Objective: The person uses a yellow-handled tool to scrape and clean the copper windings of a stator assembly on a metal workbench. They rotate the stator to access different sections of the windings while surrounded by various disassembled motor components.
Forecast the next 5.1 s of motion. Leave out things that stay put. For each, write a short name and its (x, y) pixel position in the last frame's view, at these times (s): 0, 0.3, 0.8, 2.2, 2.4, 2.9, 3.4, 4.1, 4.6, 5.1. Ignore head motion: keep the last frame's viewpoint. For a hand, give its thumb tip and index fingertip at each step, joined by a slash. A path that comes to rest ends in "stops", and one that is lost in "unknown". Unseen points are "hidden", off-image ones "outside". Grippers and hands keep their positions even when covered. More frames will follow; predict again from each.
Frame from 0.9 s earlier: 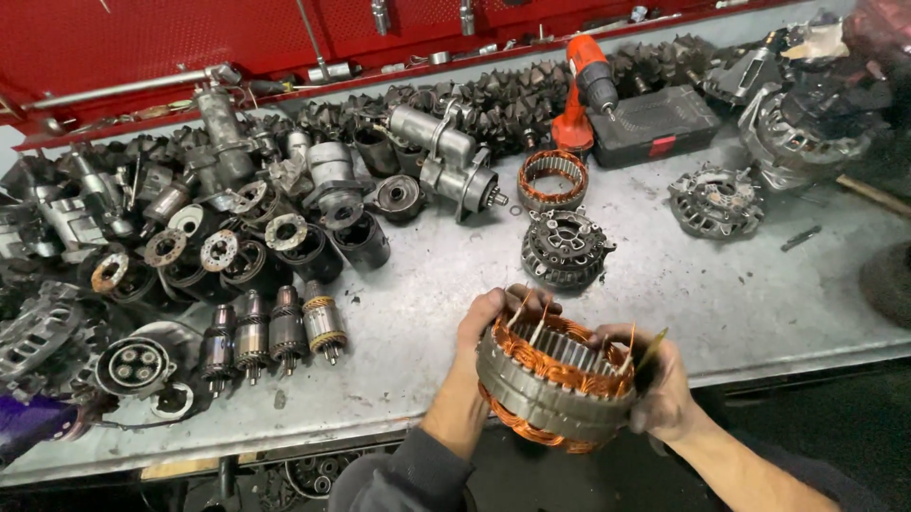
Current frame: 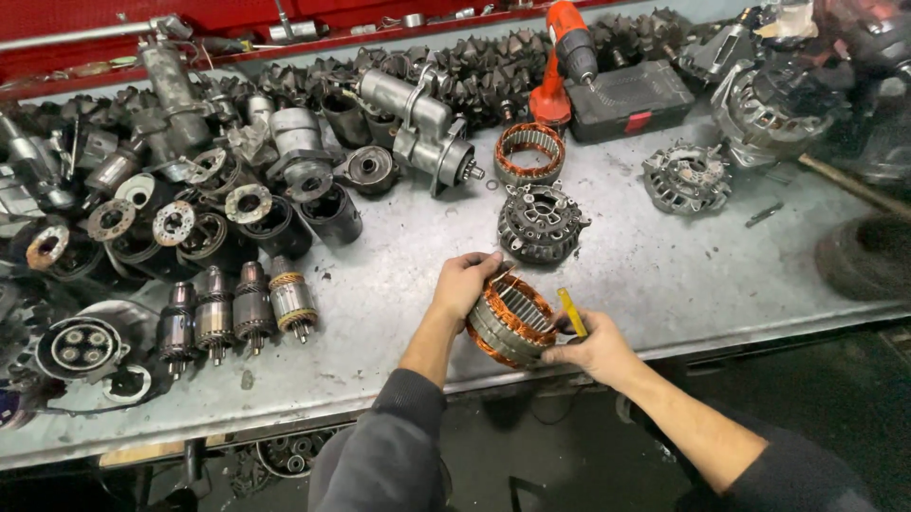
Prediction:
stator ring with copper windings: (510, 321) (504, 330) (511, 334) (535, 336) (533, 336) (534, 335) (532, 329) (530, 340) stops
yellow-handled scraping tool: (572, 313) (549, 324) (522, 255) (545, 255) (543, 252) (539, 264) (535, 275) (536, 271) (560, 233) (537, 276)
left hand: (497, 255)/(503, 265) (498, 259)/(499, 268) (507, 271)/(509, 269) (514, 280)/(514, 275) (520, 285)/(524, 261) (519, 280)/(523, 269) (515, 280)/(520, 276) (523, 290)/(530, 289) stops
right hand: (543, 360)/(549, 326) (538, 370)/(536, 329) (530, 254)/(549, 258) (551, 261)/(570, 266) (551, 261)/(559, 261) (523, 277)/(543, 276) (538, 279)/(530, 268) (555, 270)/(540, 259) (561, 243)/(551, 233) (546, 273)/(534, 263)

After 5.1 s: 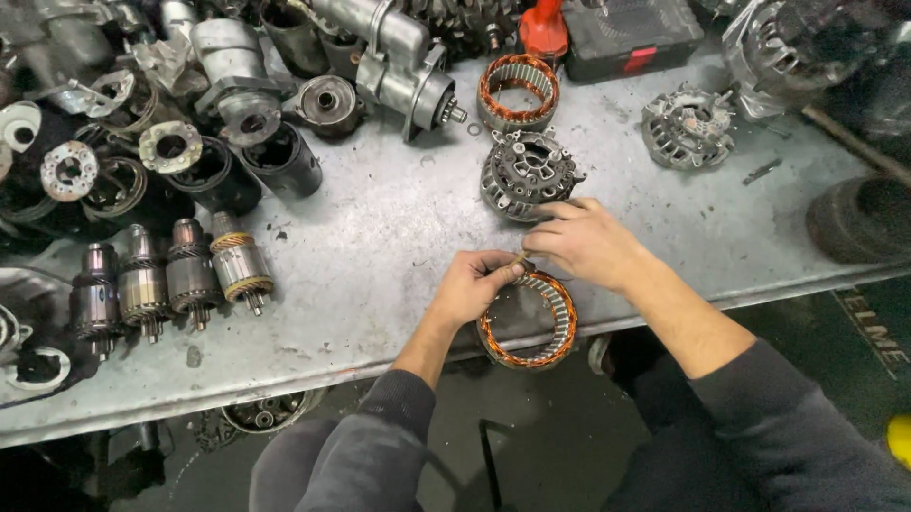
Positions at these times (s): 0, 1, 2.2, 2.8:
yellow-handled scraping tool: (532, 250) (522, 252) (525, 253) (505, 221)
right hand: (543, 247)/(530, 236) (526, 246)/(523, 256) (538, 250)/(542, 254) (518, 229)/(512, 220)

